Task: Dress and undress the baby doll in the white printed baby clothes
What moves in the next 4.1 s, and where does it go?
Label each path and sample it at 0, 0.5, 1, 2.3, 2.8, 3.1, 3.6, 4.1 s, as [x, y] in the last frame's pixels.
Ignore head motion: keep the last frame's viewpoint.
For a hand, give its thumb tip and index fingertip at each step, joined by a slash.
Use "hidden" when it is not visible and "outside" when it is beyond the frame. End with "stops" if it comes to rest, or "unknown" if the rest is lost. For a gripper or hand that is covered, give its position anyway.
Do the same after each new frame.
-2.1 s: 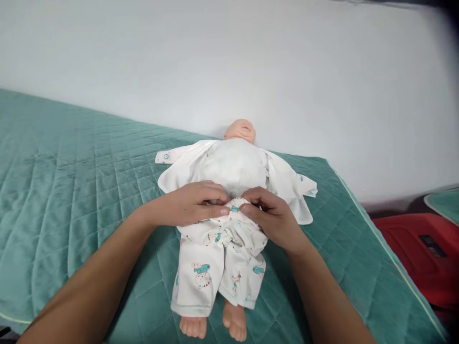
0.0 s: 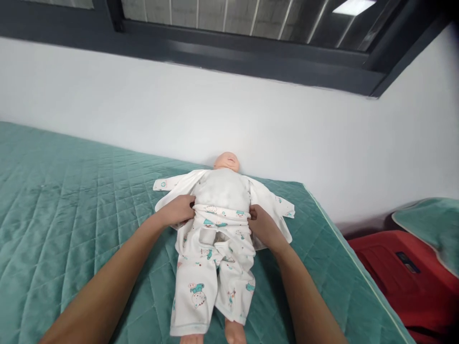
left hand: [192, 212]/[193, 211] [199, 210]/[207, 203] [196, 210]/[195, 213] [207, 205]/[201, 206] [204, 187]/[198, 190] [202, 194]/[198, 198] [193, 210]/[196, 200] [193, 204]/[194, 199]
right hand: [245, 219]/[245, 213] [243, 216]/[241, 207] [246, 213]/[244, 212] [238, 209]/[243, 217] [244, 195]/[247, 198] [251, 196]/[253, 199] [248, 208]/[248, 208] [245, 207]/[248, 208]

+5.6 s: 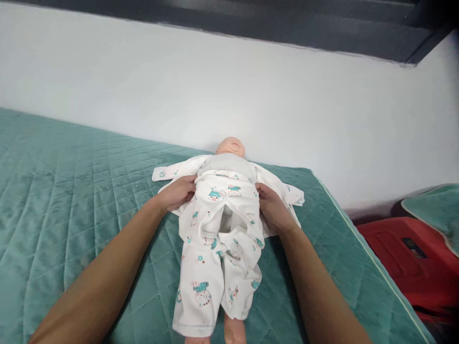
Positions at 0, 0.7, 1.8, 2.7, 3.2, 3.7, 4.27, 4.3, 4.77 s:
white printed baby pants: [221, 244] [221, 242] [222, 242] [220, 244] [222, 243] [224, 233] stops
left hand: [206, 189]/[210, 188] [209, 189]/[213, 188] [203, 184]/[208, 187] [209, 177]/[211, 174] [213, 170]/[212, 174] [213, 164]/[209, 168] [203, 173]/[203, 176] [203, 173]/[203, 176] [207, 185]/[207, 175]
right hand: [248, 198]/[250, 194] [249, 200]/[244, 197] [248, 192]/[241, 187] [246, 185]/[248, 180] [240, 178]/[251, 185] [250, 165]/[251, 171] [253, 188]/[251, 188] [252, 189]/[250, 188] [253, 191]/[247, 188]

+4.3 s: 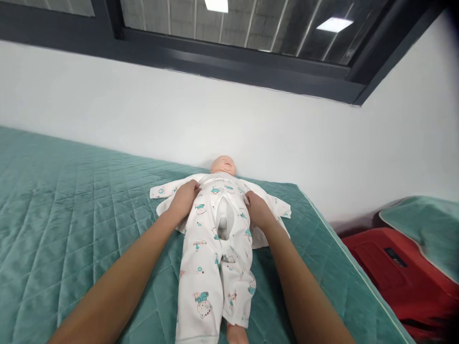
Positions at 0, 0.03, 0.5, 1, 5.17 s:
left hand: [200, 188]/[200, 191] [200, 188]/[200, 191] [203, 199]/[204, 190] [202, 194]/[204, 195] unknown

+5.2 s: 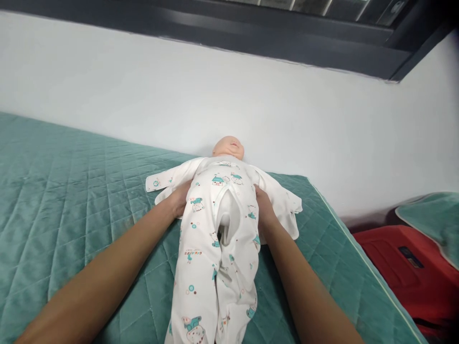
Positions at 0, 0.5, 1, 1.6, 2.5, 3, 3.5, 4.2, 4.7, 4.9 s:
white printed baby pants: hidden [218, 242] [220, 235] [218, 232] [219, 238] [216, 226] [209, 245] [210, 259] [217, 238] [216, 239]

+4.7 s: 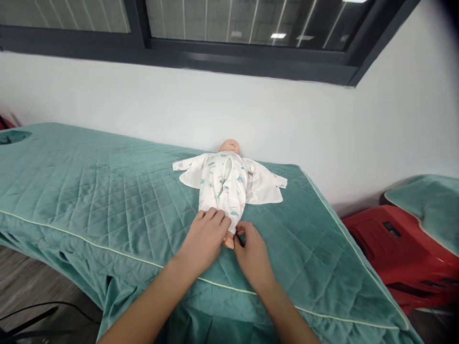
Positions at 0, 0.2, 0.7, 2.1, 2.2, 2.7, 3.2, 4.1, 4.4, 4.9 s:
white printed baby pants: [224, 188] [224, 188] [222, 193] [221, 192] [222, 192] [222, 196] [222, 200] [228, 198] stops
left hand: [219, 229]/[224, 230] [220, 227]/[224, 229] [221, 237]/[226, 238] [206, 240]/[202, 238] [205, 240]/[200, 237] [204, 241]/[195, 241] [197, 202]/[200, 192] [212, 194]/[214, 193] [203, 196]/[210, 191] [189, 180]/[184, 176]
right hand: [235, 234]/[233, 229] [238, 233]/[235, 230] [241, 239]/[232, 240] [214, 236]/[206, 229] [214, 234]/[208, 232] [212, 243]/[208, 245] [247, 203]/[240, 199] [250, 208]/[242, 211] [250, 208]/[243, 212] [267, 191]/[265, 189]

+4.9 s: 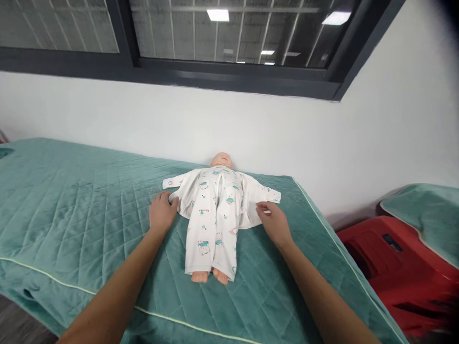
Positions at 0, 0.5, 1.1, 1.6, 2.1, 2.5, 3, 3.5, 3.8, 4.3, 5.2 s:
white printed baby shirt: [250, 196] [248, 199] [231, 192] [224, 199] [225, 199] [224, 206] [226, 206] [224, 206] stops
left hand: [177, 197]/[172, 193] [169, 190]/[169, 192] [170, 189]/[169, 193] [174, 184]/[176, 189] [220, 180]/[221, 185] [222, 168]/[221, 170] [224, 162]/[226, 166] [222, 166]/[224, 167] [222, 166]/[221, 168] [226, 163]/[226, 165] [221, 166]/[228, 163]
right hand: [259, 209]/[256, 206] [270, 208]/[275, 213] [227, 191]/[228, 198] [224, 170]/[229, 171] [227, 170]/[230, 173] [232, 170]/[231, 174] [231, 167]/[229, 169] [225, 165]/[224, 167] [223, 168]/[224, 169] [220, 171]/[223, 169] [227, 164]/[225, 166]

